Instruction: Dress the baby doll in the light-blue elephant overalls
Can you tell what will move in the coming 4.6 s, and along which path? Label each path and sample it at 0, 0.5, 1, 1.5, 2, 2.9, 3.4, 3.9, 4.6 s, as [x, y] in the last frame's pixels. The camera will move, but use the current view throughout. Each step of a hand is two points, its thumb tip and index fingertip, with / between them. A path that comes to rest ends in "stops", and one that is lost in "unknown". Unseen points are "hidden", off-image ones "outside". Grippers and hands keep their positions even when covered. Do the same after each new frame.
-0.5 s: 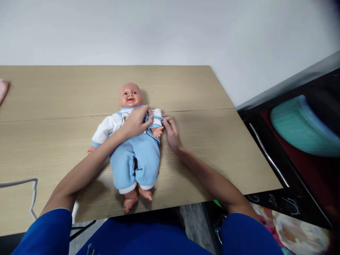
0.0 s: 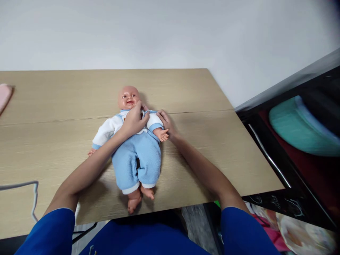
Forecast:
left hand: [148, 114]/[146, 111] [142, 114]/[144, 111] [143, 115]/[144, 111] [137, 119]/[136, 116] [116, 143]/[116, 140] [153, 189]/[148, 170] [147, 188]/[149, 173] [147, 182]/[144, 183] [161, 121]/[159, 108]
right hand: [155, 111]/[155, 116] [150, 110]/[150, 112] [175, 119]/[176, 113] [155, 137]/[155, 136] [156, 125]/[157, 127] [163, 172]/[163, 154] [161, 192]/[162, 176] [172, 182]/[175, 161] [168, 123]/[171, 100]

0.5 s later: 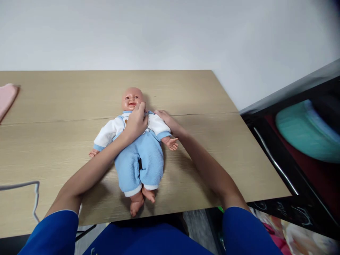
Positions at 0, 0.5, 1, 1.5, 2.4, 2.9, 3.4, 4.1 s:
left hand: [145, 116]/[147, 113] [146, 116]/[147, 113] [140, 121]/[139, 118] [119, 144]/[118, 142] [155, 193]/[150, 173] [149, 191]/[151, 176] [149, 185]/[146, 186] [164, 123]/[162, 110]
right hand: [153, 111]/[153, 114] [178, 121]/[179, 115] [157, 139]/[157, 138] [159, 127]/[160, 129] [165, 174]/[166, 157] [163, 196]/[164, 179] [174, 185]/[178, 165] [172, 126]/[175, 102]

